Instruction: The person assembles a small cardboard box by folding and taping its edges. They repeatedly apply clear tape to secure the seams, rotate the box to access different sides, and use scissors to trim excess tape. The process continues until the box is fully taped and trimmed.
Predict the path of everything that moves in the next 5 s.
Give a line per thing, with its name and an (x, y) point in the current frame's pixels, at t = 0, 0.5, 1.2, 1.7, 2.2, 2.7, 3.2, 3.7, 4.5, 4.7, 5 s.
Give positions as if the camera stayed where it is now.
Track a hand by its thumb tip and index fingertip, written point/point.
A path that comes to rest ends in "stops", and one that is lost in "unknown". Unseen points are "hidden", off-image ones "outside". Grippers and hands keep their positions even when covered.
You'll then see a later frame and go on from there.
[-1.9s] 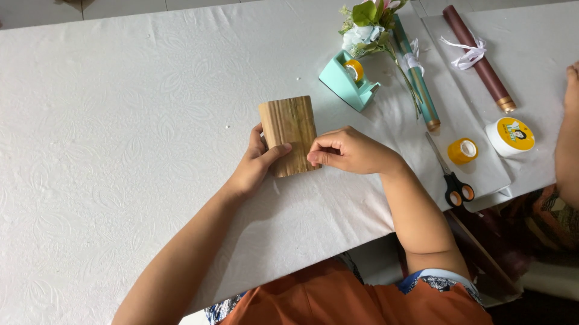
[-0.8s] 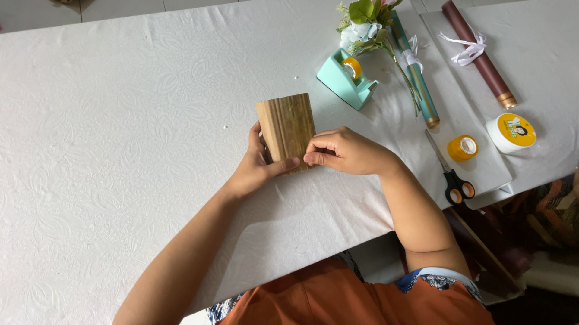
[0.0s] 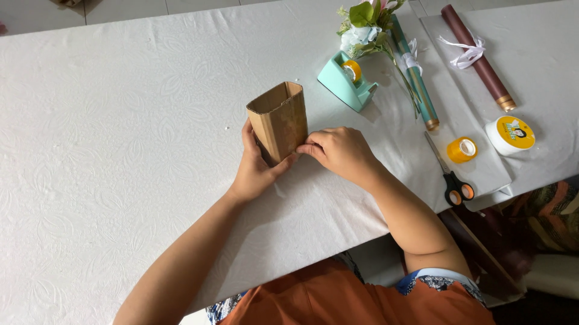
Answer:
small brown cardboard box: (278, 123) (275, 123) (282, 125) (280, 126) (290, 129) (289, 141) (268, 140) stops
black and orange scissors: (448, 174) (448, 174) (448, 174) (448, 174) (448, 174) (450, 181) (357, 163) (288, 145) (276, 157) (278, 153) (272, 164)
left hand: (297, 159)/(258, 110) (287, 156)/(255, 114) (300, 155)/(262, 110) (298, 157)/(266, 116) (309, 156)/(273, 122) (298, 177)/(244, 122) (272, 183)/(232, 124) (271, 178)/(238, 133) stops
right hand: (301, 147)/(311, 148) (317, 130)/(314, 104) (303, 155)/(303, 105) (310, 154)/(302, 109) (390, 145)/(387, 129) (447, 186)/(457, 181) (361, 169)/(353, 141) (310, 159)/(291, 142) (302, 169)/(283, 156) (302, 165)/(283, 150) (297, 173)/(277, 160)

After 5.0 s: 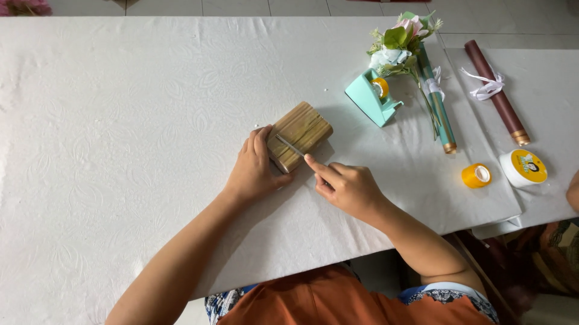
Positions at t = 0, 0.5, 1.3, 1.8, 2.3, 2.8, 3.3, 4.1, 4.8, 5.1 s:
black and orange scissors: (308, 158) (309, 166) (315, 168) (333, 151) (341, 142) (338, 152) (331, 175) (343, 157) (353, 150) (326, 164)
left hand: (295, 177)/(270, 129) (296, 176)/(269, 128) (299, 173)/(273, 133) (294, 174)/(275, 150) (295, 174)/(274, 149) (298, 172)/(271, 144) (297, 173)/(274, 149) stops
right hand: (322, 174)/(306, 159) (319, 180)/(304, 168) (318, 179)/(313, 167) (330, 164)/(325, 152) (341, 156)/(335, 142) (340, 169)/(335, 154) (335, 192)/(330, 180) (345, 174)/(341, 162) (351, 162)/(346, 152) (328, 176)/(323, 167)

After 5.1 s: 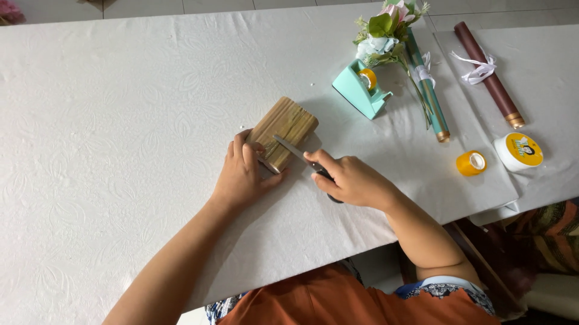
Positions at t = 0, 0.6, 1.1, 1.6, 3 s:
small brown cardboard box: (281, 135) (282, 137) (282, 137) (282, 137) (268, 170)
black and orange scissors: (312, 165) (338, 127) (310, 159) (301, 183) (356, 156)
left hand: (286, 174)/(260, 151) (285, 175)/(259, 151) (287, 177)/(255, 140) (284, 179)/(254, 134) (288, 193)/(267, 152)
right hand: (317, 176)/(312, 167) (334, 137)/(335, 125) (311, 174)/(307, 160) (307, 193)/(302, 183) (309, 152)/(300, 151)

